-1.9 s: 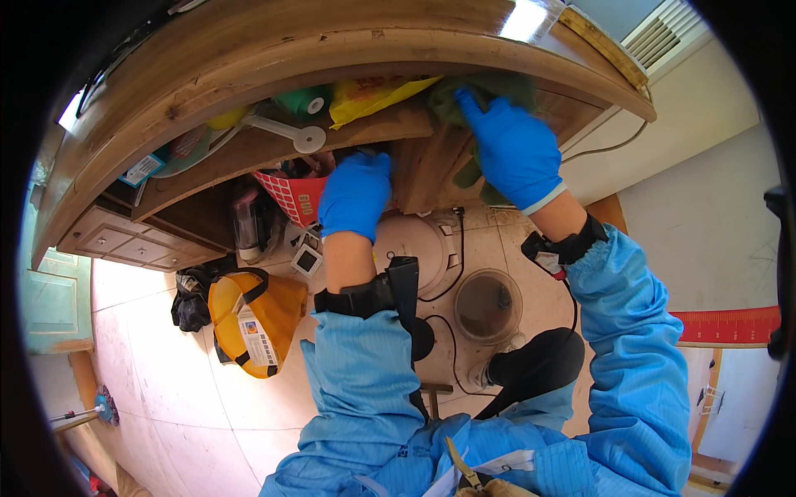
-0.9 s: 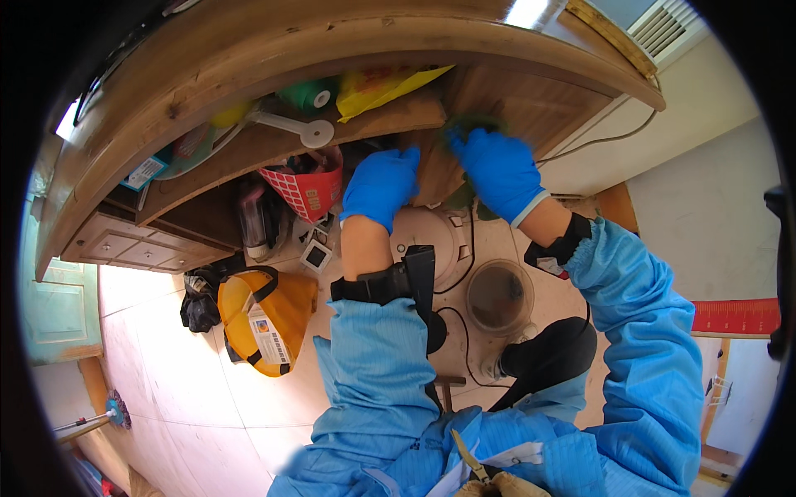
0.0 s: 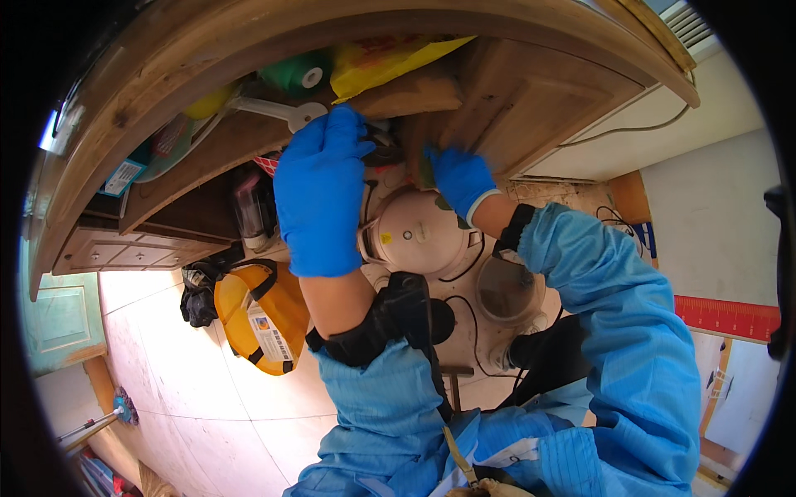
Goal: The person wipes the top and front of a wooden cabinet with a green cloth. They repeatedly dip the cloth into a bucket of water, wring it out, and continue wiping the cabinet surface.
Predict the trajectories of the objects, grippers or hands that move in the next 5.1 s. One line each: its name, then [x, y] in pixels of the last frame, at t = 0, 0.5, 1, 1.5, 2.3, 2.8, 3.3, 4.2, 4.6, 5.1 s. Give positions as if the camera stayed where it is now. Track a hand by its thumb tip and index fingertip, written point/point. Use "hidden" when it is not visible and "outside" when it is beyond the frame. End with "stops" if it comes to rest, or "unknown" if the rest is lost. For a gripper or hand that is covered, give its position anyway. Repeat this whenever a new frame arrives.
green cloth: [432, 171] [469, 189] [547, 259] [565, 230] [574, 125] [513, 168] [493, 182] [432, 200] [412, 203] [460, 202]
left hand: [347, 110]/[355, 124] [432, 143]/[427, 171] [481, 151]/[455, 143] [444, 120]/[413, 116] [418, 116]/[385, 129] [408, 116]/[385, 125] [413, 118]/[393, 131] [428, 119]/[400, 130] [434, 118]/[410, 128] [436, 143]/[410, 155]
right hand: [441, 190]/[429, 145] [488, 179]/[472, 133] [567, 236]/[561, 222] [593, 215]/[579, 210] [570, 129]/[584, 110] [514, 168]/[521, 153] [503, 179]/[508, 169] [436, 195]/[440, 183] [419, 192]/[415, 187] [474, 186]/[455, 189]

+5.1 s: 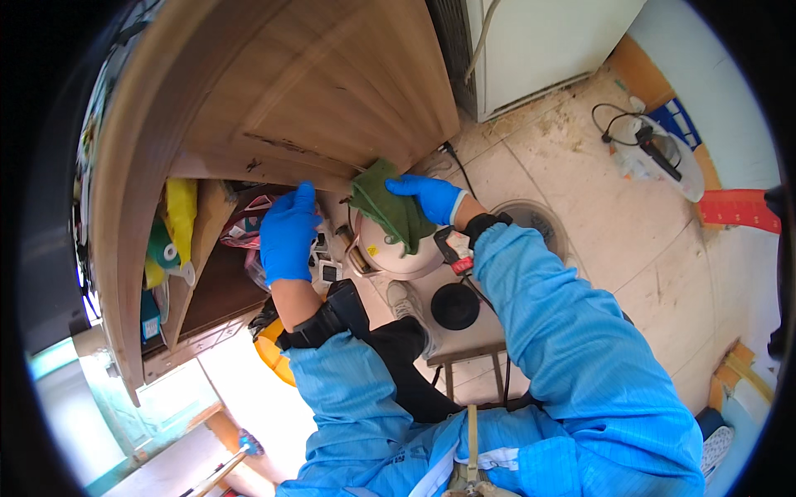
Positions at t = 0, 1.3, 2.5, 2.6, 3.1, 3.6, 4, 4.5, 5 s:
green cloth: [387, 205] [365, 182] [282, 98] [261, 124] [273, 144] [358, 167] [297, 136] [369, 167] [359, 166]
left hand: [305, 186]/[305, 201] [314, 178]/[298, 152] [354, 38]/[354, 31] [326, 66]/[324, 54] [270, 142]/[244, 130] [348, 158]/[332, 156] [281, 128]/[251, 131] [357, 162]/[338, 162] [339, 155]/[324, 154]
right hand: [391, 182]/[380, 192] [526, 157]/[492, 125] [586, 100]/[554, 80] [589, 101]/[557, 81] [594, 100]/[560, 77] [592, 100]/[562, 83] [575, 103]/[541, 83] [560, 108]/[531, 92] [561, 106]/[529, 89]

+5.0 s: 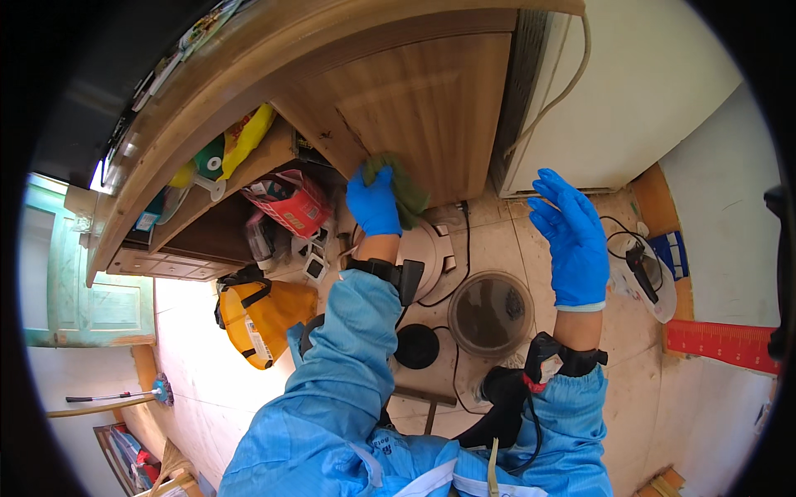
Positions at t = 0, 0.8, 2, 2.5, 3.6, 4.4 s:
green cloth: [396, 184] [409, 105] [384, 178] [411, 216] [476, 207] [481, 212]
left hand: [386, 167]/[374, 161] [429, 95]/[415, 94] [381, 169]/[366, 155] [400, 198]/[391, 192] [462, 195]/[465, 191] [463, 193]/[463, 189]
right hand: [568, 196]/[551, 178] [604, 202]/[585, 179] [602, 204]/[584, 182] [612, 205]/[594, 185] [612, 211]/[596, 192] [600, 204]/[580, 185]

